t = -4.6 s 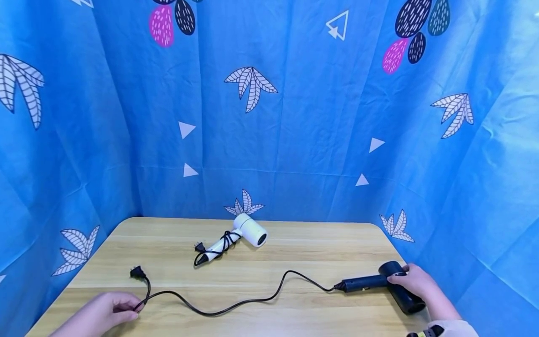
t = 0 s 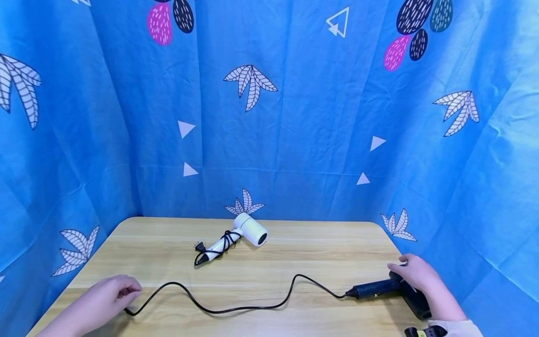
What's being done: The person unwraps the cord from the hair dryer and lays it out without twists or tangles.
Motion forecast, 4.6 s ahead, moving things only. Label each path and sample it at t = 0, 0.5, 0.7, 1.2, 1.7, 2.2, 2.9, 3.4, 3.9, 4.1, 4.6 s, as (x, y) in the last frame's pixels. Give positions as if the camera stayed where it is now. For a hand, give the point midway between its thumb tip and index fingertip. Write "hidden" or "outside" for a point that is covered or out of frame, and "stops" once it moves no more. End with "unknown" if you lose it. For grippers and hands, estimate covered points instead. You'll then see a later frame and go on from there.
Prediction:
left hand: (136, 296) (144, 286) (149, 284) (165, 279) (186, 273) (198, 271) (211, 261) (222, 259) (232, 252) (237, 248) (240, 237)
right hand: (393, 264) (385, 261) (381, 261) (366, 256) (349, 251) (335, 248) (312, 243) (295, 241) (283, 232) (280, 230) (271, 227)

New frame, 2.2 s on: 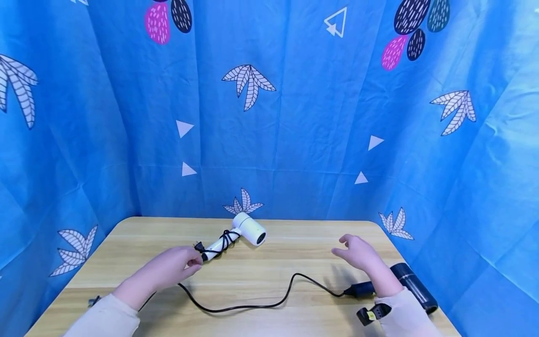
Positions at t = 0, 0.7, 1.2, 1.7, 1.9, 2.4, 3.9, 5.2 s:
left hand: (197, 270) (210, 261) (221, 259) (231, 251) (235, 247) (239, 237) (219, 245) (218, 254)
right hand: (334, 246) (311, 242) (294, 240) (281, 231) (279, 229) (269, 226) (250, 228) (254, 236)

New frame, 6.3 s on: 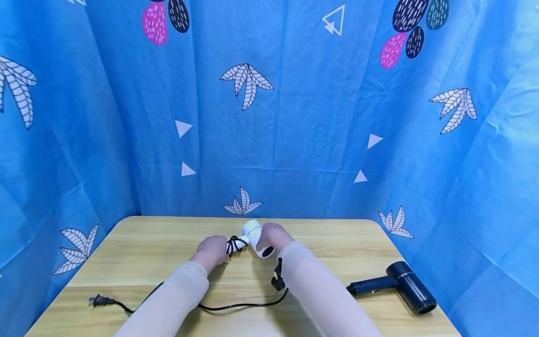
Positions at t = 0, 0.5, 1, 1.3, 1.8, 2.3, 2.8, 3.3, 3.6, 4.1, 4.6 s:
white hair dryer with black cord: (247, 239) (248, 240) (248, 239) (248, 240) (249, 242) (251, 242) (253, 238) (258, 234) (260, 232) (264, 230) (269, 230)
left hand: (221, 257) (222, 260) (216, 263) (215, 263) (216, 262) (217, 263) (217, 260) (221, 255) (225, 253) (231, 251) (237, 248)
right hand: (257, 247) (257, 246) (255, 241) (254, 243) (255, 246) (256, 249) (260, 243) (265, 238) (268, 237) (273, 235) (278, 236)

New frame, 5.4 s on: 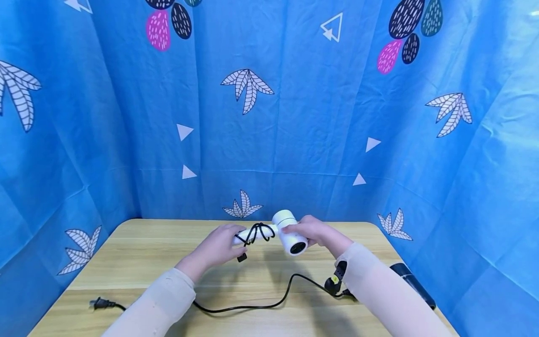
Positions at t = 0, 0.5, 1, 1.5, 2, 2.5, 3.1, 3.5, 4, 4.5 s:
white hair dryer with black cord: (275, 228) (276, 227) (280, 223) (282, 223) (284, 222) stops
left hand: (243, 241) (244, 238) (247, 233) (247, 232) (246, 230) (246, 232) (247, 238) (248, 241) (246, 238) (245, 231)
right hand: (284, 234) (286, 233) (289, 231) (290, 230) (292, 229) stops

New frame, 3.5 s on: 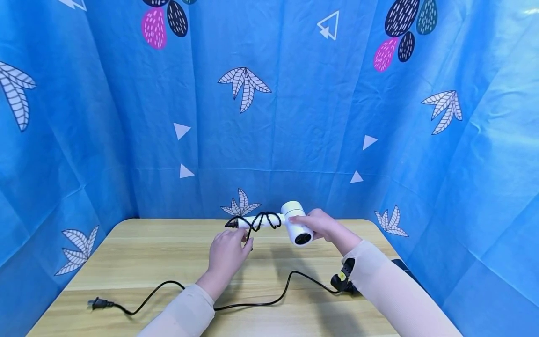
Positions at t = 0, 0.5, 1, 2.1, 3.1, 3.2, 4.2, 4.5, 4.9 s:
left hand: (246, 239) (244, 237) (243, 230) (240, 223) (234, 220) (234, 220) (231, 228) (231, 237) (233, 244)

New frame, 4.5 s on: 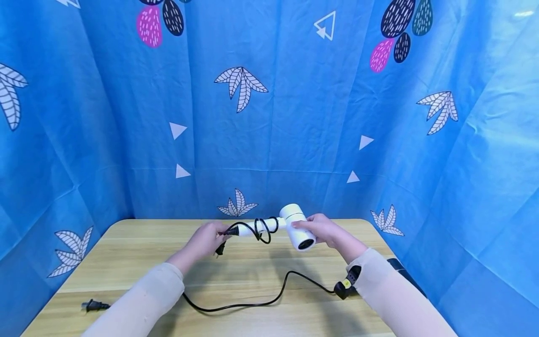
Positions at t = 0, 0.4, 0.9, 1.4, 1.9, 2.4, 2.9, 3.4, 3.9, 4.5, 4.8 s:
white hair dryer with black cord: (283, 222) (283, 221) (286, 221) (286, 220) (286, 221) (288, 223) (288, 225) (288, 228) (287, 229) stops
left hand: (227, 238) (229, 245) (236, 245) (235, 249) (233, 250) (233, 251) (233, 248) (232, 240) (230, 231) (227, 227) (225, 227)
right hand: (293, 228) (294, 228) (296, 228) (297, 228) (297, 228) (298, 229) (297, 231) (299, 233) (298, 235) stops

